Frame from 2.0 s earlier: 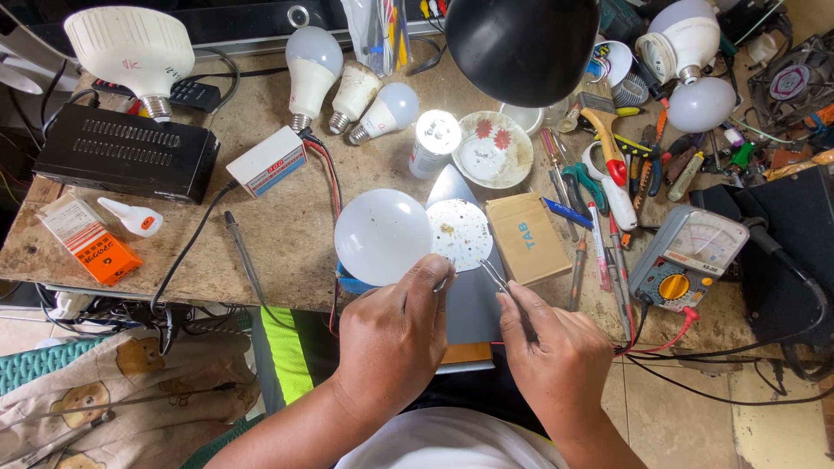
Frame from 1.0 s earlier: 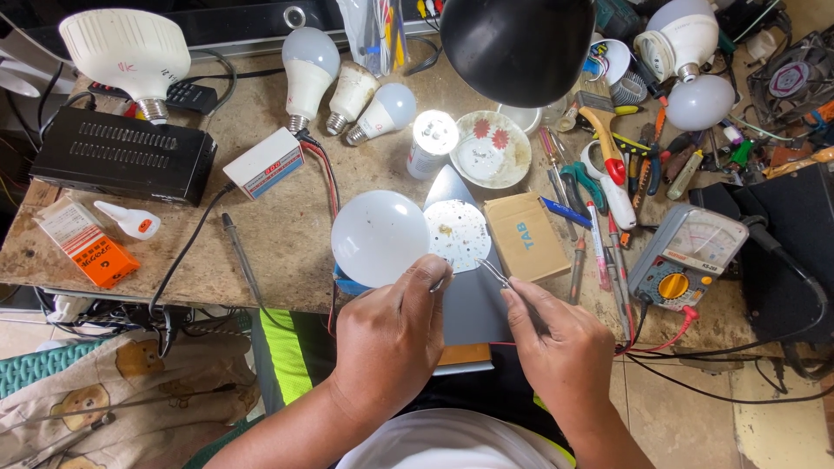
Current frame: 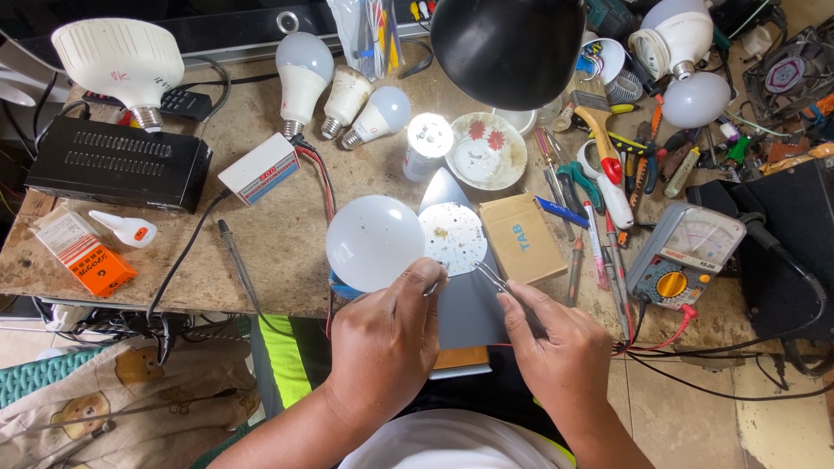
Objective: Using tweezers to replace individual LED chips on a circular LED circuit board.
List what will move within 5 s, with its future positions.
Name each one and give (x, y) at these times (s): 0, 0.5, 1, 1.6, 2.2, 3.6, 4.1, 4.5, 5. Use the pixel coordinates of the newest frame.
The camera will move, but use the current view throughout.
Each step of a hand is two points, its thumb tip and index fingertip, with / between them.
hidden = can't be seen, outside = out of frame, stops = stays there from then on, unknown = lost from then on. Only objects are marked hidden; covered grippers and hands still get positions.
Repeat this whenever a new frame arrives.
small silver tweezers: (499, 284) (502, 284) (500, 284) (491, 286) (481, 294) (484, 293) (486, 291) (488, 289) (484, 264)
right hand: (505, 301)/(511, 285) (507, 302)/(515, 285) (506, 300)/(511, 284) (498, 305)/(505, 289) (482, 311)/(493, 297) (487, 310)/(492, 293) (489, 308)/(495, 294) (492, 305)/(498, 292) (492, 278)/(490, 262)

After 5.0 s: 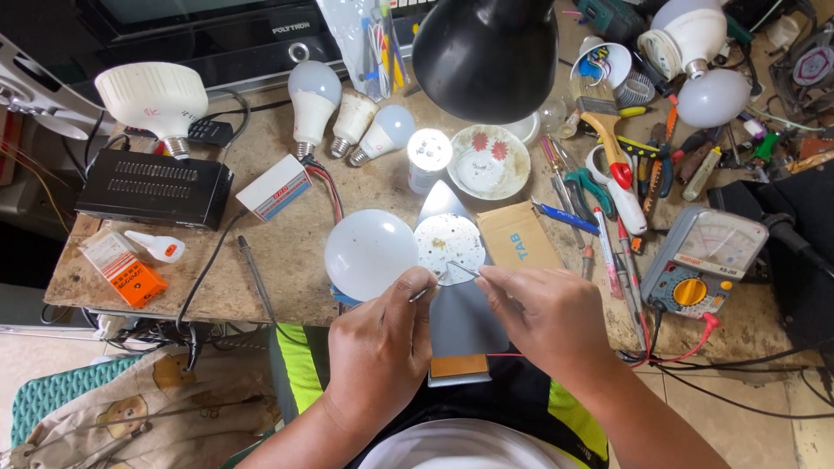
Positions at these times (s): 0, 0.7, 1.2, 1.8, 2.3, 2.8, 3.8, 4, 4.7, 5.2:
long dark metal tweezers: (422, 292) (403, 311) stops
small silver tweezers: (474, 274) (474, 271) (472, 270) (470, 266) (461, 251) (455, 252) (452, 253) (452, 253) (454, 251) (468, 252)
left hand: (416, 296)/(428, 287) (403, 313)/(405, 302) (407, 315)/(412, 303) (406, 314)/(407, 298) (406, 314)/(409, 299) stops
right hand: (482, 287)/(481, 272) (485, 284)/(483, 270) (485, 283)/(481, 267) (486, 278)/(484, 262) (482, 254)/(470, 245) (473, 250)/(461, 242) (473, 248)/(459, 241) (473, 246)/(459, 242) (471, 249)/(460, 241) (485, 250)/(476, 245)

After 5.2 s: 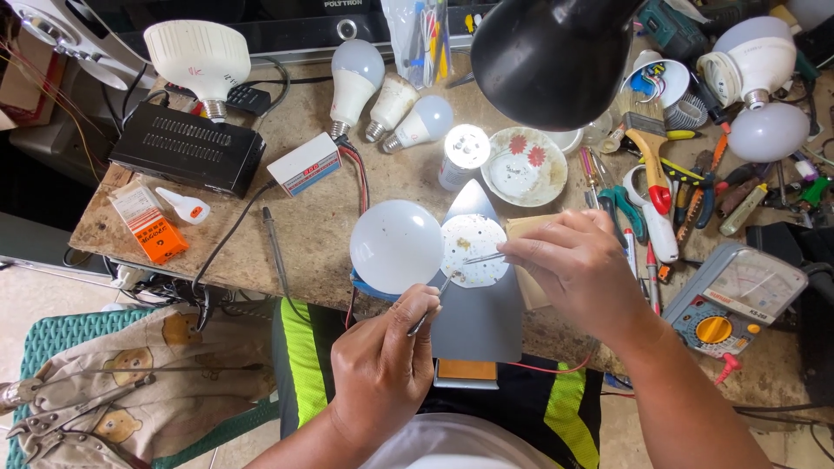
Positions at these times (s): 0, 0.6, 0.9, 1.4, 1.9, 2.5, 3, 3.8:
long dark metal tweezers: (427, 311) (425, 323) (427, 328) (462, 309) (511, 309) (787, 228) (642, 136) outside
small silver tweezers: (493, 257) (496, 253) (594, 237) (609, 286) (613, 277) stops
flux paste syringe tube: hidden hidden hidden hidden hidden hidden (610, 161) (679, 230)
left hand: (428, 311)/(433, 301) (429, 325)/(428, 310) (426, 334)/(424, 325) (443, 356)/(445, 319) (482, 366)/(502, 330) (610, 373)/(630, 340) (431, 378)/(445, 325) (605, 356)/(613, 317)
right hand: (512, 257)/(502, 251) (518, 258)/(510, 248) (620, 260)/(624, 238) (620, 298)/(625, 290) (644, 299)/(649, 292) (742, 204)/(751, 202) (629, 140)/(628, 117) (744, 272)/(769, 227)

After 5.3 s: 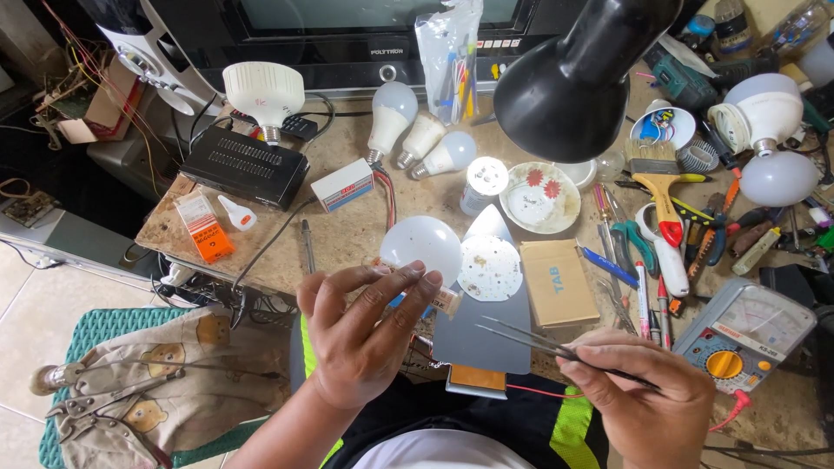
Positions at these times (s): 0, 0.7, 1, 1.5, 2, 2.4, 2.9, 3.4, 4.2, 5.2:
long dark metal tweezers: (563, 350) (546, 336) (542, 333) (550, 333) (528, 327) (541, 361) (535, 354) (529, 330) (512, 327) (510, 331)
flux paste syringe tube: (420, 287) (425, 287) (426, 284) (404, 283) (417, 285) (432, 293) (434, 295) (410, 291) (408, 293) (404, 297)
left hand: (427, 290)/(435, 278) (435, 291)/(441, 278) (434, 289)/(440, 277) (407, 279)/(410, 270) (413, 289)/(425, 275) (431, 298)/(441, 284) (432, 300)/(447, 289) (410, 293)/(417, 283) (406, 294)/(414, 282) (404, 293)/(411, 284)
right hand: (565, 368)/(580, 349) (546, 353)/(554, 331) (552, 347)/(556, 327) (558, 353)/(567, 336) (533, 351)/(543, 334) (544, 380)/(558, 361) (538, 366)/(545, 351) (536, 352)/(546, 342) (524, 350)/(522, 343) (523, 355)/(513, 351)

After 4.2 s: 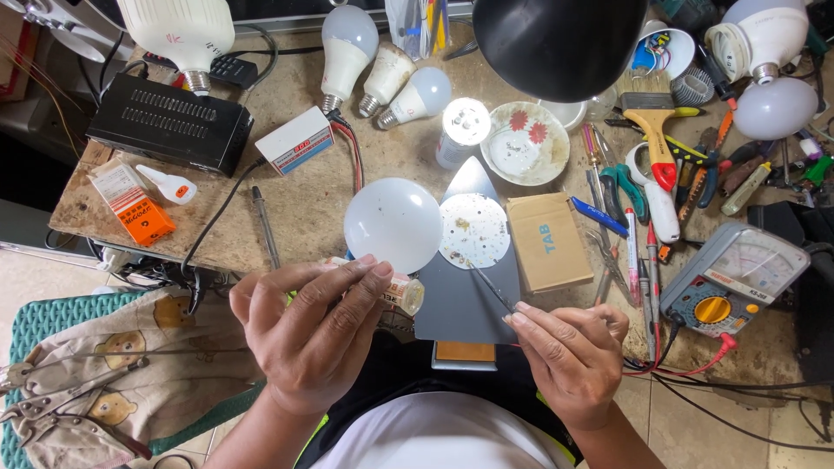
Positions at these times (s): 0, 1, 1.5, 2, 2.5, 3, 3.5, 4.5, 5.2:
long dark metal tweezers: (502, 300) (499, 305) (506, 305) (509, 301) (517, 299) (523, 295) (525, 292) (481, 276) (480, 236)
flux paste syringe tube: (379, 283) (373, 289) (371, 291) (375, 289) (378, 289) (380, 287) (381, 284) (364, 280) (356, 276)
left hand: (376, 284)/(385, 269) (374, 282)/(381, 272) (373, 285)/(377, 273) (376, 286)/(381, 272) (378, 282)/(384, 272) (380, 280)/(384, 269) (379, 278)/(386, 268) (365, 279)/(373, 266) (358, 278)/(364, 261)
right hand: (515, 323)/(513, 317) (514, 330)/(504, 326) (516, 324)/(516, 323) (521, 323)/(524, 320) (526, 321)/(532, 321) (531, 317)/(535, 319) (535, 315)/(539, 317) (493, 301)/(496, 300) (492, 258)/(494, 252)

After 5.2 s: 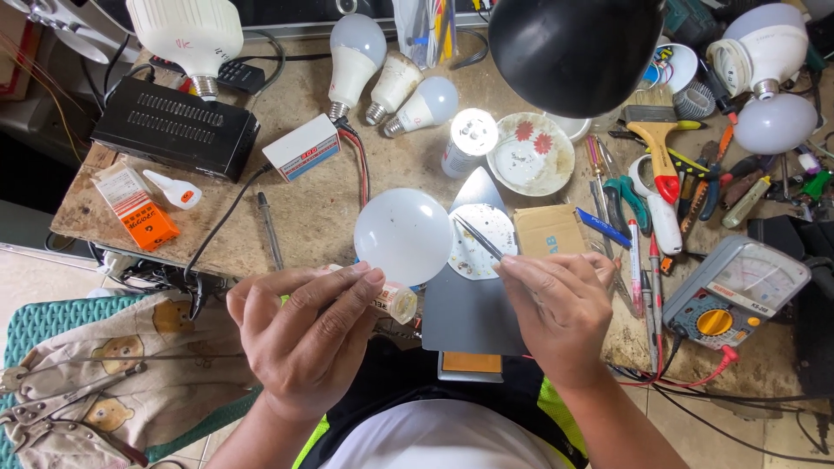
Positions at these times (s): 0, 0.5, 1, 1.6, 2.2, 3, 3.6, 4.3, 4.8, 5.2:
long dark metal tweezers: (489, 248) (489, 248) (488, 246) (535, 302) (535, 306) (600, 306) (693, 320) (502, 265) (486, 251) (496, 254)
small silver tweezers: (620, 280) (620, 280) (620, 280) (620, 280) (620, 280) (620, 280) (620, 280) (620, 280) (615, 271) (648, 264)
flux paste syringe tube: (373, 290) (375, 290) (373, 290) (377, 285) (381, 285) (313, 231) (343, 230) stops
left hand: (371, 290)/(377, 274) (371, 287)/(378, 275) (369, 291)/(376, 273) (370, 283)/(379, 268) (375, 282)/(382, 269) (328, 229)/(306, 209) (616, 343)/(645, 294) (521, 271)/(519, 261) (499, 257)/(499, 248) (506, 256)/(505, 254)
right hand: (500, 269)/(503, 264) (500, 271)/(503, 265) (500, 267)/(504, 262) (540, 328)/(553, 325) (537, 329)/(550, 327) (598, 324)/(610, 314) (654, 331)/(688, 313) (647, 296)/(656, 274) (610, 285)/(621, 264) (653, 284)/(660, 277)

